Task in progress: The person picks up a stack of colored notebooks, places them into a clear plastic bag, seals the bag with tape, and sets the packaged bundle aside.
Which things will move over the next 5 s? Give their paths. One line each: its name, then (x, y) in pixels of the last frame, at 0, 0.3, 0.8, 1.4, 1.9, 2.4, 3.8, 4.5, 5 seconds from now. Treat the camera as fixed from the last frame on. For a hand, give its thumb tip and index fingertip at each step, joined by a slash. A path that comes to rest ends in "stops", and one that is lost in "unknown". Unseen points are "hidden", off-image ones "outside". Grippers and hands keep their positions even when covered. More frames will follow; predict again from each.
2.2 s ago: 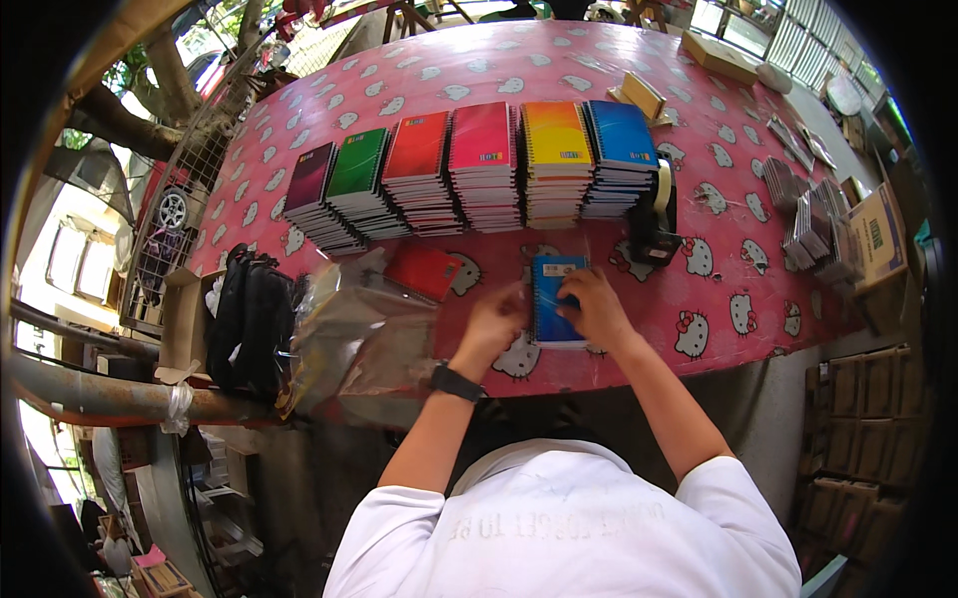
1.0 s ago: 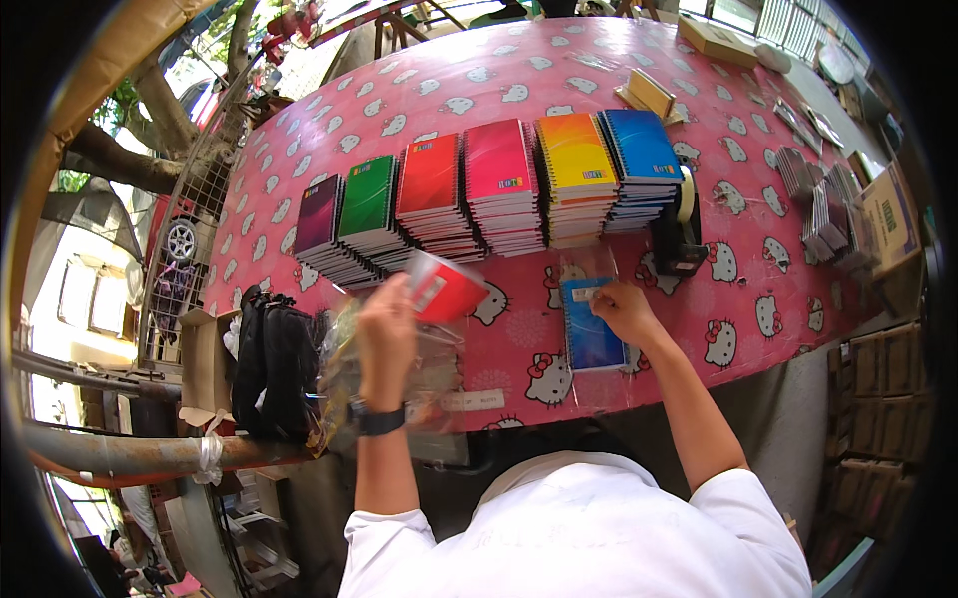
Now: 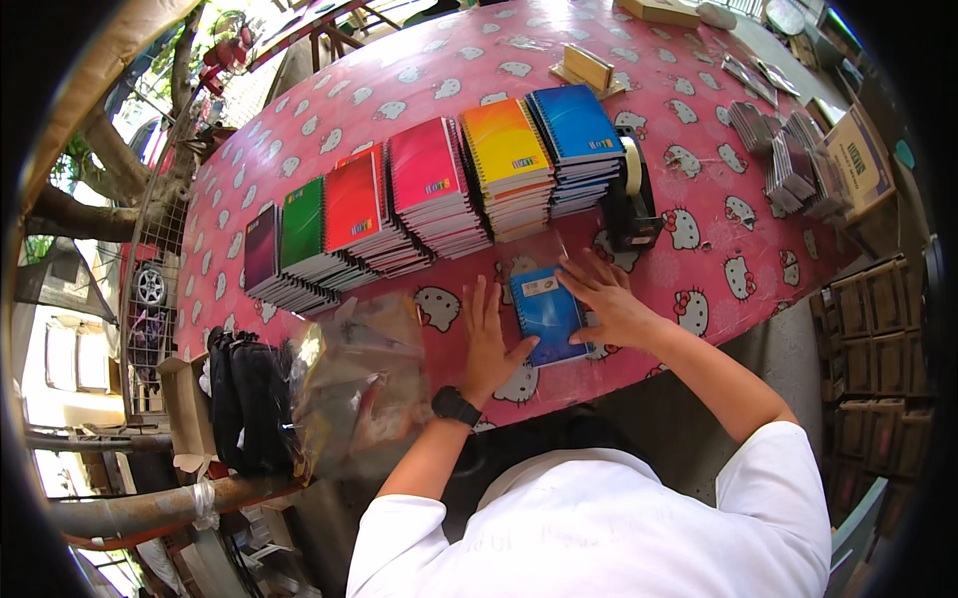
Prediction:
left hand: (529, 336)/(519, 297) (543, 339)/(531, 292) (549, 336)/(544, 283) (555, 335)/(552, 283) (546, 328)/(535, 276) (536, 333)/(511, 280) (506, 381)/(537, 341) (525, 380)/(562, 338) (531, 382)/(565, 338)
right hand: (574, 341)/(553, 287) (554, 353)/(538, 278) (617, 235)/(647, 191) (658, 243)/(665, 234) (582, 320)/(605, 290) (563, 338)/(564, 268) (591, 371)/(545, 352) (639, 202)/(645, 212) (671, 242)/(677, 244)

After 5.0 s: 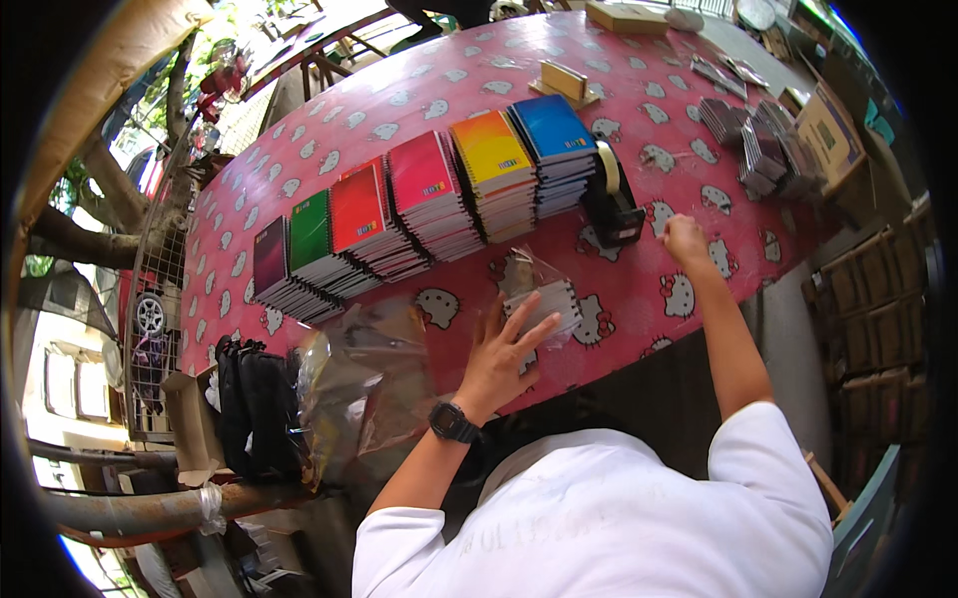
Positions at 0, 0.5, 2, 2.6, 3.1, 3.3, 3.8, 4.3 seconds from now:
bundle of spiral notebooks with blue top cover: (542, 312) (542, 312) (532, 326) (544, 321) (544, 325) (551, 322) (563, 305) (562, 306)
clear plastic wrapper: (539, 305) (540, 306) (532, 326) (544, 321) (544, 325) (551, 322) (581, 291) (558, 293)
left hand: (531, 368)/(559, 319) (535, 365)/(543, 307) (562, 363)/(546, 320) (564, 364)/(553, 315) (563, 365)/(552, 313) (566, 370)/(545, 308) (545, 349)/(512, 280) (535, 285)/(529, 251)
right hand: (652, 232)/(658, 234) (598, 306)/(601, 277) (578, 243)/(579, 242) (622, 245)/(621, 252) (535, 310)/(551, 288) (540, 302)/(552, 313) (597, 330)/(586, 286) (573, 261)/(568, 236)

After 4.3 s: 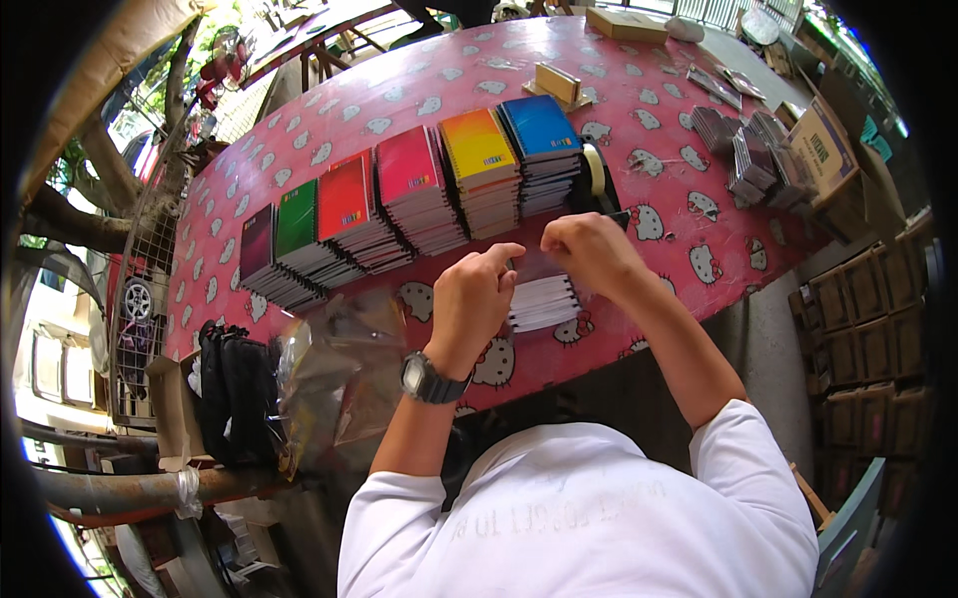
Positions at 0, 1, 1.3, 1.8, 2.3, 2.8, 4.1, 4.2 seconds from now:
bundle of spiral notebooks with blue top cover: (542, 302) (515, 300) stops
clear plastic wrapper: (539, 289) (513, 293) (514, 300) stops
left hand: (516, 279)/(511, 245) (475, 319)/(472, 305) (485, 349)/(488, 309) (480, 358)/(491, 312) (496, 356)/(526, 313) (496, 356)/(525, 313) (497, 295)/(491, 273) (502, 298)/(496, 276)
right hand: (555, 258)/(551, 233) (575, 321)/(547, 300) (574, 331)/(532, 320) (577, 344)/(521, 329) (536, 251)/(530, 247) (613, 225)/(616, 232) (516, 298)/(509, 264) (512, 299)/(503, 264)

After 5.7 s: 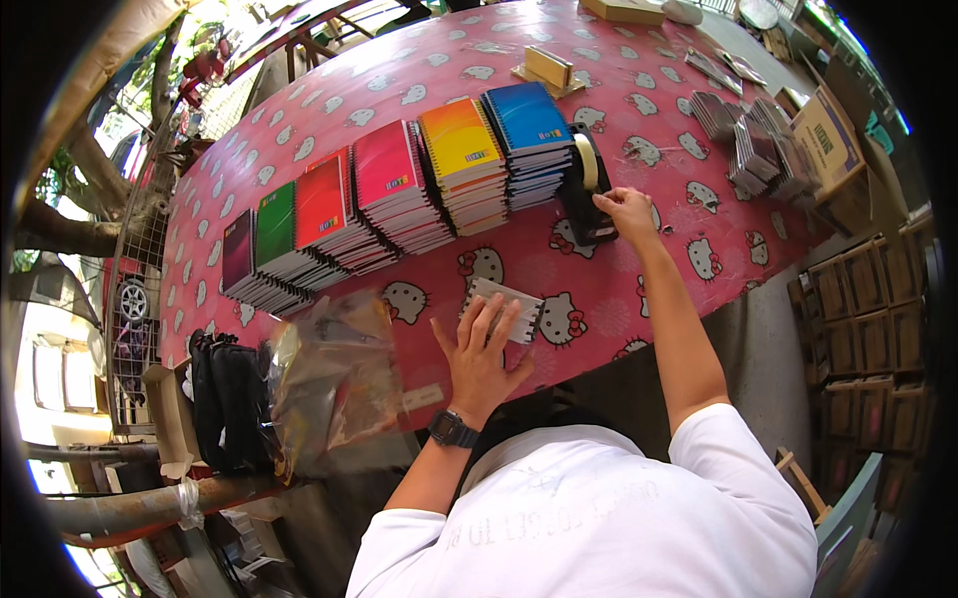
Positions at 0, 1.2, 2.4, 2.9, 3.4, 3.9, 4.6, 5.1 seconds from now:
bundle of spiral notebooks with blue top cover: (501, 311) (490, 311) (743, 103) hidden hidden hidden hidden hidden
clear plastic wrapper: (501, 311) (490, 311) (743, 103) hidden hidden hidden hidden hidden
clear plastic wrapper: hidden hidden hidden hidden (342, 393) (322, 393) (458, 320) (484, 326)
left hand: (526, 354)/(516, 304) (502, 343)/(468, 276) (653, 331)/(650, 304) (647, 314)/(645, 301) (275, 452)/(270, 448) (380, 404)/(355, 389) (419, 350)/(396, 328) (467, 339)/(437, 317)
right hand: (596, 194)/(607, 200) (556, 311)/(557, 305) (733, 108)/(750, 92) (630, 174)/(626, 171) (390, 421)/(383, 416) (358, 337)/(359, 346) (460, 353)/(454, 334) (519, 313)/(523, 269)

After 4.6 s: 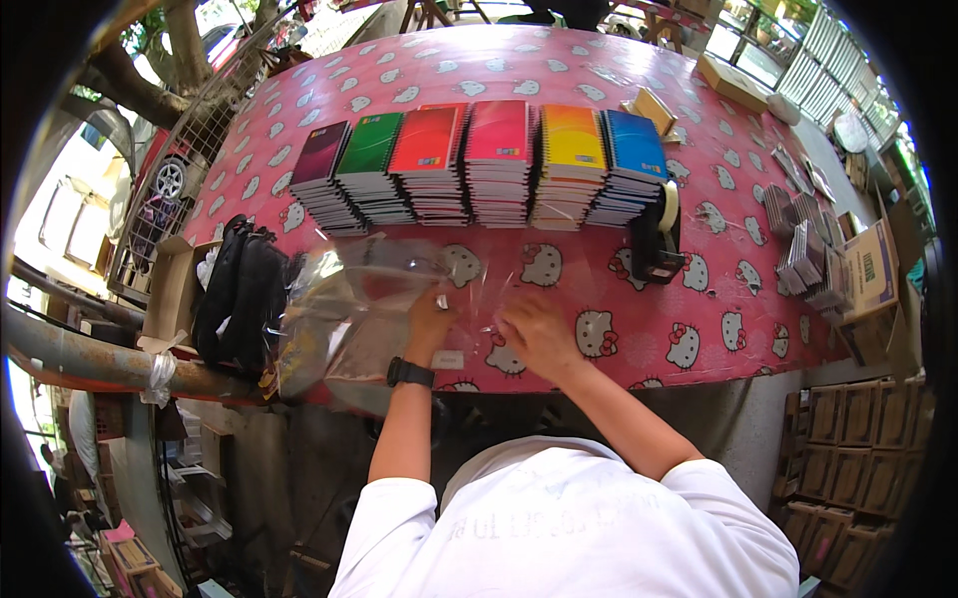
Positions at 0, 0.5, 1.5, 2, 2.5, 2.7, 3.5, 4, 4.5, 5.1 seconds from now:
red spiral notebook: (425, 141) (425, 141) (425, 141) (425, 141) (425, 141) (446, 122) (524, 288) (496, 312) (492, 314) hidden
clear plastic wrapper: (516, 299) (535, 316) stops
purple spiral notebook: (319, 152) (319, 152) (288, 284) (436, 292) hidden hidden hidden hidden hidden hidden
green spiral notebook: (370, 144) (370, 144) (370, 144) (446, 233) (510, 317) (515, 317) (524, 362) (532, 330) (527, 329) (542, 332)
pink spiral notebook: (497, 132) (497, 132) (497, 132) (497, 132) (497, 132) (497, 132) (497, 132) (503, 132) (498, 170) (509, 320)
left hand: (460, 315)/(445, 286) (509, 322)/(490, 291) (271, 293)/(274, 278) (395, 283)/(398, 269) (500, 313)/(488, 287) (506, 314)/(492, 292) (491, 292)/(498, 285) (493, 301)/(492, 291) (476, 288)/(482, 286) (501, 310)/(498, 293)
right hand: (504, 330)/(505, 311) (564, 319)/(584, 282) (308, 245)/(309, 213) (483, 206)/(490, 175) (415, 188)/(413, 161) (431, 158)/(436, 134) (549, 227)/(533, 228) (518, 166)/(521, 148) (544, 162)/(537, 160) (579, 171)/(580, 149)

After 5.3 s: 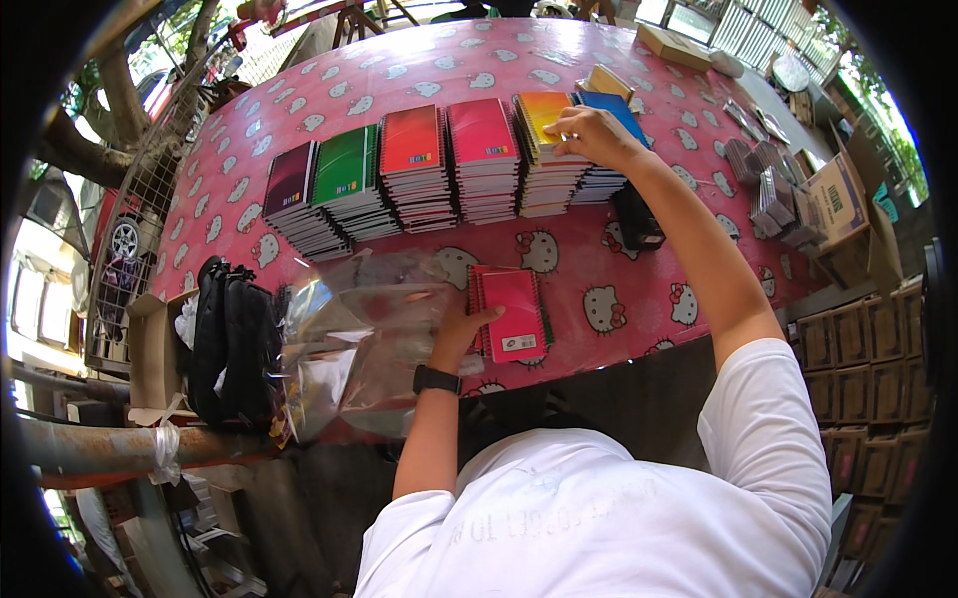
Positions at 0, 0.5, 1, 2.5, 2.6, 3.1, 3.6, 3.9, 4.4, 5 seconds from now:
clear plastic wrapper: (539, 311) (539, 311) (539, 311) (539, 311) (539, 311) (551, 309) (530, 285) (536, 291) (531, 299) (520, 302)
pink spiral notebook: (512, 314) (538, 333) (537, 330) hidden hidden hidden hidden hidden hidden hidden
yellow spiral notebook: (546, 120) (504, 317) (502, 315) hidden hidden hidden hidden hidden hidden hidden
blue spiral notebook: (612, 115) (612, 115) (608, 117) (527, 279) (529, 278) (545, 283) (534, 275) stops
left hand: (501, 308)/(491, 293) (484, 298)/(490, 287) (497, 313)/(485, 295) (517, 336)/(498, 282) (516, 340)/(498, 289) (536, 281)/(513, 282) (538, 290)/(487, 263) (533, 302)/(485, 268) (493, 284)/(510, 292) (450, 294)/(436, 283)
right hand: (555, 151)/(548, 131) (504, 276)/(502, 275) (610, 147)/(607, 132) (535, 336)/(530, 274) (528, 333)/(530, 274) (596, 302)/(601, 288) (526, 340)/(522, 331) (556, 289)/(558, 262) (546, 293)/(560, 260) (537, 300)/(533, 266)

